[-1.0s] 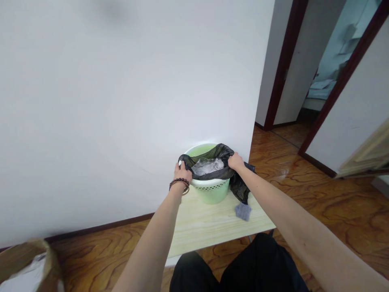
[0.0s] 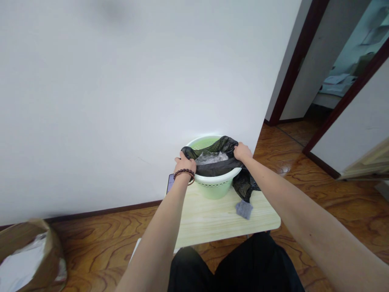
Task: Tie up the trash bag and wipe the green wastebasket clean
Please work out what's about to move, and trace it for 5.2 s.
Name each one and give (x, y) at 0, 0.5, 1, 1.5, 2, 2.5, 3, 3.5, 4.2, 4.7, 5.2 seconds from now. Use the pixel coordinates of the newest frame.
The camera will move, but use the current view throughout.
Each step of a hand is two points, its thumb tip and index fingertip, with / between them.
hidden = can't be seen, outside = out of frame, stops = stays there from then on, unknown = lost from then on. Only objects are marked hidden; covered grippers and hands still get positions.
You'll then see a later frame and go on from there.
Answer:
left hand: (191, 160)/(182, 153) (193, 158)/(185, 148) (194, 159)/(188, 150) (193, 159)/(188, 149) (196, 160)/(186, 146) (194, 159)/(186, 149) (194, 156)/(191, 156) (199, 154)/(194, 156) (186, 177)/(180, 154) (167, 144)/(171, 142) (203, 154)/(190, 144)

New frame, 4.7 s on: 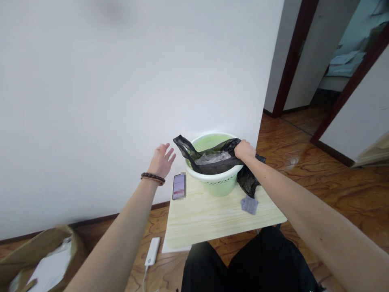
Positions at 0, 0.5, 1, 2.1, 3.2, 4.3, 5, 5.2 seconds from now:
filled black trash bag: (214, 159) (216, 159) (215, 159) (217, 158) (217, 159) (185, 111) (111, 251) (137, 256)
left hand: (164, 147)/(169, 144) (200, 153)/(188, 144) (194, 151)/(193, 150) (193, 152)/(191, 153) (192, 149)/(192, 150) (40, 4)/(72, 26) outside (59, 175)/(84, 181)
right hand: (239, 147)/(242, 144) (239, 147)/(241, 144) (236, 148)/(240, 146) (242, 147)/(240, 137) (229, 131)/(230, 133) outside/(226, 5) (141, 126)/(147, 135) (167, 164)/(167, 176)

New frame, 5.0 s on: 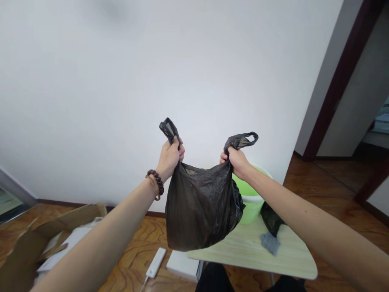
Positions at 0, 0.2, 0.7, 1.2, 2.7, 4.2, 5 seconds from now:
filled black trash bag: (202, 205) (204, 220) (214, 229) (214, 230) (215, 236) stops
left hand: (178, 136)/(181, 143) (183, 163)/(186, 169) (194, 187)/(199, 194) (206, 213)/(203, 197) (191, 196)/(194, 201) (187, 197)/(190, 203) (208, 205)/(210, 209)
right hand: (224, 149)/(228, 154) (225, 172)/(225, 179) (240, 185)/(238, 187) (235, 194)/(232, 183) (236, 218)/(230, 199) (234, 197)/(233, 206) (226, 198)/(227, 205)

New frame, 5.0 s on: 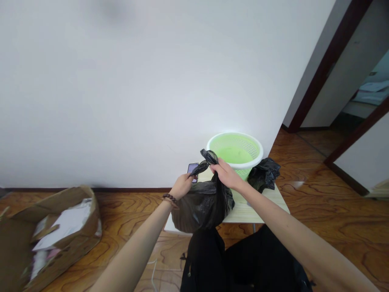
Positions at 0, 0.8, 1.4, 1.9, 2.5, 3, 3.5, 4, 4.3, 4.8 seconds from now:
left hand: (195, 176)/(197, 180) (201, 176)/(203, 180) (208, 188)/(210, 177) (211, 182)/(212, 185) (213, 185)/(212, 187) (211, 179)/(208, 188) (199, 173)/(202, 174) (202, 173)/(202, 178) (206, 177)/(206, 174) (205, 178)/(203, 176)
right hand: (214, 166)/(215, 173) (209, 163)/(209, 166) (207, 168)/(211, 171) (209, 168)/(212, 170) (210, 167)/(210, 166) (215, 165)/(211, 167) (216, 174)/(215, 175) (213, 175)/(212, 174) (212, 184)/(212, 184) (213, 191)/(212, 190)

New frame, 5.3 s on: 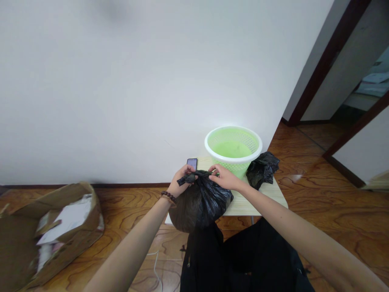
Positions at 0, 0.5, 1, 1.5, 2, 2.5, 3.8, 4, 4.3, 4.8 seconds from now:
left hand: (198, 178)/(195, 173) (190, 173)/(193, 176) (193, 178)/(193, 180) (196, 178)/(194, 176) (177, 186)/(178, 185) (166, 180)/(169, 180) (181, 180)/(182, 180) (179, 185)/(182, 178) (181, 185)/(182, 178) (177, 178)/(177, 182)
right hand: (211, 177)/(209, 172) (210, 180)/(208, 173) (208, 170)/(205, 163) (209, 170)/(208, 171) (228, 173)/(229, 175) (225, 171)/(225, 172) (223, 177)/(219, 170) stops

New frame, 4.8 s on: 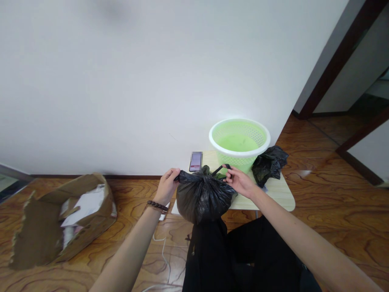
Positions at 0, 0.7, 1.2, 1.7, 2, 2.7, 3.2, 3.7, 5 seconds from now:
filled black trash bag: (205, 195) (205, 197) (204, 206) (203, 209) (203, 210) (204, 210) (205, 212) (206, 210) (211, 208)
left hand: (180, 171)/(181, 175) (188, 182)/(185, 171) (185, 180)/(185, 179) (177, 182)/(173, 170) (184, 183)/(185, 184) (192, 198)/(189, 198) (184, 204)/(179, 199) (182, 194)/(177, 192) (164, 189)/(163, 194)
right hand: (229, 171)/(225, 166) (224, 174)/(221, 165) (221, 180)/(222, 173) (218, 180)/(218, 171) (221, 182)/(220, 173) (221, 183)/(221, 173) (223, 183)/(220, 174) (226, 182)/(223, 173) (244, 181)/(241, 175)

